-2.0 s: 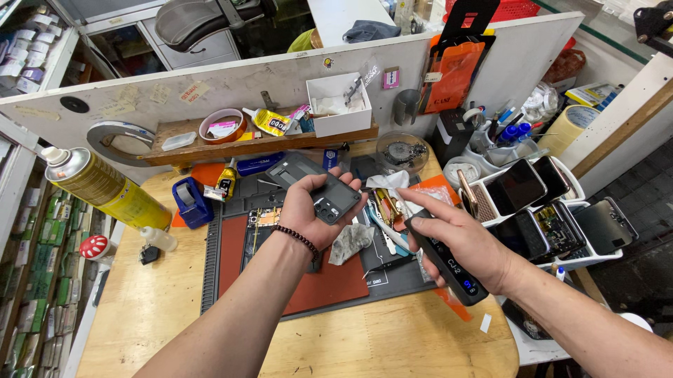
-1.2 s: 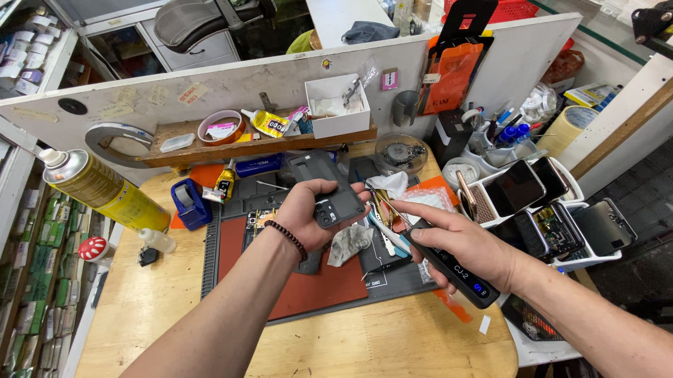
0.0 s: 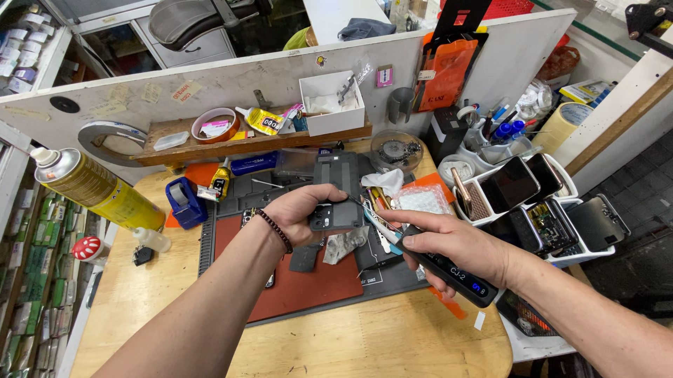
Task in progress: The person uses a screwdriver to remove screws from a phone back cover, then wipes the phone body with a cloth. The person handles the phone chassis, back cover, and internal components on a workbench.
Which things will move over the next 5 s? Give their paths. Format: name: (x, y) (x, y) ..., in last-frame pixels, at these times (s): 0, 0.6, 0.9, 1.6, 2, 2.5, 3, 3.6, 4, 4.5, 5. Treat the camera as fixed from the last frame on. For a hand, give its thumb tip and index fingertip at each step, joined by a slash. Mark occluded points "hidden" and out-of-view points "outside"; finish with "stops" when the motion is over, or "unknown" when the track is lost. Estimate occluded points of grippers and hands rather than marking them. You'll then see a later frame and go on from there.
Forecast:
dark gray phone back cover: (338, 191) (338, 194) (340, 196) (339, 200) (342, 202) (340, 204) (341, 207) (341, 211) (341, 213) stops
black electric screwdriver: (446, 267) (446, 264) (446, 262) (448, 262) (448, 262) (447, 258) (447, 256) (449, 252) (453, 246) (455, 241) (456, 239)
left hand: (341, 194)/(347, 195) (345, 198)/(350, 197) (348, 200)/(354, 201) (346, 205)/(352, 205) (347, 208)/(354, 207) (346, 210)/(353, 208) (346, 213)/(354, 211) (347, 218)/(354, 216) (346, 221)/(355, 217) stops
right hand: (405, 241)/(381, 210) (405, 238)/(380, 205) (406, 237)/(381, 205) (408, 236)/(382, 208) (408, 236)/(382, 208) (406, 233)/(381, 206) (409, 231)/(384, 205) (411, 223)/(386, 201) (416, 217)/(389, 193) (417, 214)/(392, 191) (418, 212)/(393, 190)

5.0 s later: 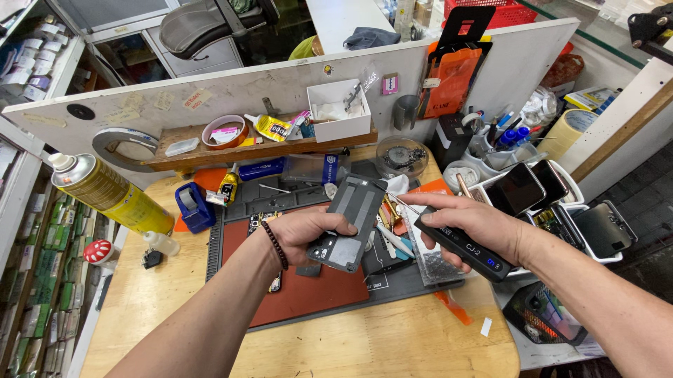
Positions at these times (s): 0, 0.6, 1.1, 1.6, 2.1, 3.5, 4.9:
dark gray phone back cover: (348, 222) (347, 223) (344, 216) (344, 219) (370, 260) (365, 267) (318, 193)
black electric screwdriver: (462, 245) (467, 237) (459, 267) (454, 242) (437, 228) (437, 254) (427, 279)
left hand: (351, 229)/(362, 223) (349, 232)/(363, 227) (349, 224)/(356, 221) (346, 229)/(356, 223) (371, 271)/(379, 263) (336, 287)/(345, 286) (331, 189)/(350, 191)
right hand: (424, 217)/(399, 195) (430, 208)/(408, 190) (417, 242)/(389, 219) (423, 207)/(407, 192) (409, 219)/(409, 190) (412, 239)/(419, 216) (383, 249)/(377, 218)

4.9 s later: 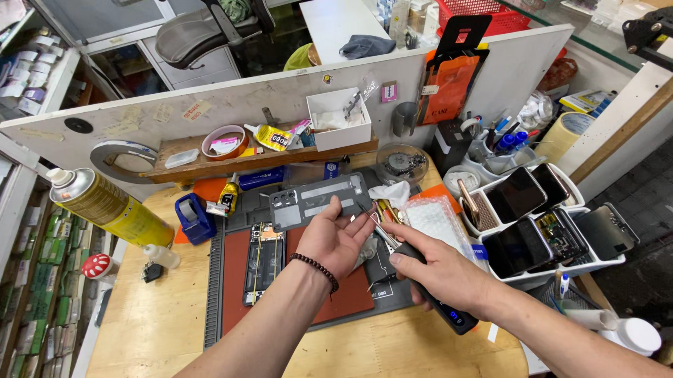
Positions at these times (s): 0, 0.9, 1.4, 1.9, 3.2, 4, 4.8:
dark gray phone back cover: (320, 202) (313, 200) (318, 201) (323, 204) (337, 212) (365, 179) (287, 233)
black electric screwdriver: (432, 287) (429, 283) (436, 282) (448, 278) (444, 250) (423, 262) (406, 253)
left hand: (333, 198)/(352, 199) (329, 198)/(342, 203) (334, 201)/(349, 207) (338, 207)/(353, 215) (351, 220)/(365, 222) (381, 216)/(342, 174) (297, 264)/(270, 231)
right hand: (387, 258)/(380, 226) (386, 254)/(376, 220) (392, 255)/(380, 222) (404, 248)/(393, 219) (408, 219)/(412, 203) (395, 232)/(393, 230) (378, 224)/(377, 220)

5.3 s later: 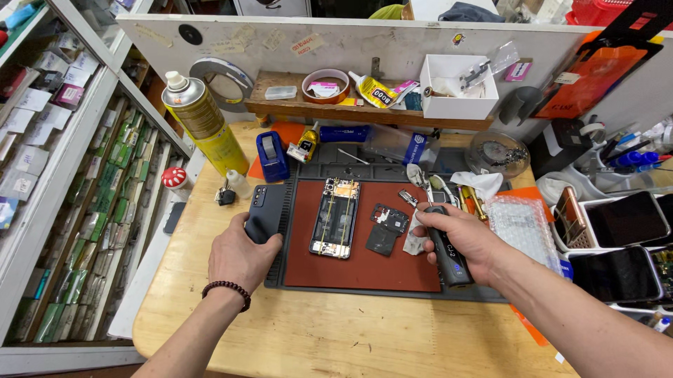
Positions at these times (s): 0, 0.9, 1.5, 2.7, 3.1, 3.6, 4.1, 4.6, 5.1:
dark gray phone back cover: (264, 215) (263, 235) stops
black electric screwdriver: (446, 248) (450, 254) (458, 270) (468, 278) (468, 255) (469, 259) (460, 245) (457, 244) (460, 253)
left hand: (277, 238)/(248, 216) (245, 229)/(254, 230) (383, 189)/(392, 200) (419, 197)/(433, 204) (422, 170)/(431, 175) (423, 180)/(433, 183) (417, 160)/(431, 171) (419, 172)/(427, 169) (426, 175)/(434, 181)
right hand: (421, 215)/(417, 211) (424, 223)/(420, 215) (433, 217)/(414, 223) (446, 228)/(429, 232) (456, 198)/(442, 217) (455, 206)/(440, 221) (449, 192)/(437, 210) (443, 191)/(431, 209) (446, 203)/(436, 217)

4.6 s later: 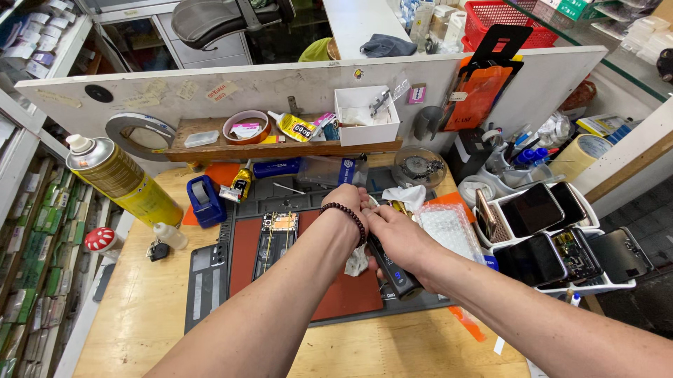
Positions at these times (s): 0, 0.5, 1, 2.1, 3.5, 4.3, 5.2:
black electric screwdriver: (388, 259) (391, 267) (398, 264) (404, 266) (413, 266) (392, 254) hidden
phone body with yellow rubber bands: (276, 249) (276, 249) (276, 249) (276, 249) (276, 249) (280, 252) (251, 236)
left hand: (356, 194)/(362, 190) (362, 195)/(370, 200) (362, 195)/(371, 194) (367, 199)/(373, 196) (289, 219)/(292, 226) (295, 246)/(264, 231) (246, 211)/(255, 233)
right hand: (366, 211)/(362, 230) (372, 222)/(368, 237) (379, 216)/(373, 227) (380, 218)/(372, 229) (382, 239)/(394, 227) (369, 238)/(395, 223) (371, 256)/(369, 245)

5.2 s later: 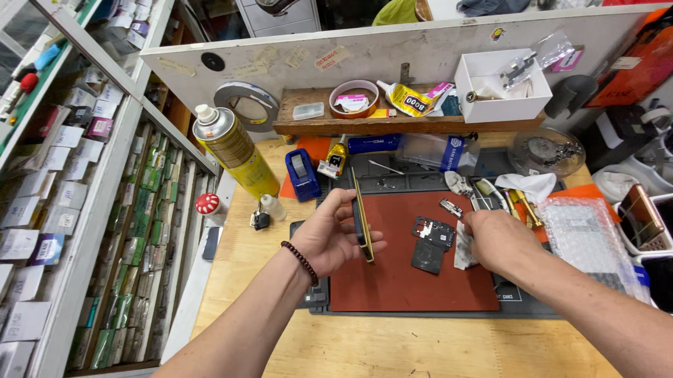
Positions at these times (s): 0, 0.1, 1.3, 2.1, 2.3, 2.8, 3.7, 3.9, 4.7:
phone body with yellow rubber bands: (362, 218) (357, 215) (210, 237) (229, 226) (243, 221) (282, 221) (309, 196) stops
stained gray-white cloth: (465, 246) (465, 244) (194, 122) (189, 126) (235, 117) (273, 163) (316, 114) (331, 116) (296, 172)
left hand: (352, 190)/(357, 213) (342, 188)/(360, 212) (215, 195)/(255, 209) (229, 184)/(270, 200) (237, 181)/(280, 200) (279, 173)/(314, 199) (306, 150)/(336, 184) (305, 147)/(336, 180) (317, 154)/(339, 182)
right hand: (474, 248)/(470, 235) (474, 244)/(469, 234) (206, 102)/(207, 95) (202, 109)/(199, 103) (254, 100)/(255, 88) (307, 150)/(303, 136) (353, 107)/(354, 103) (361, 100)/(363, 97) (302, 164)/(302, 156)

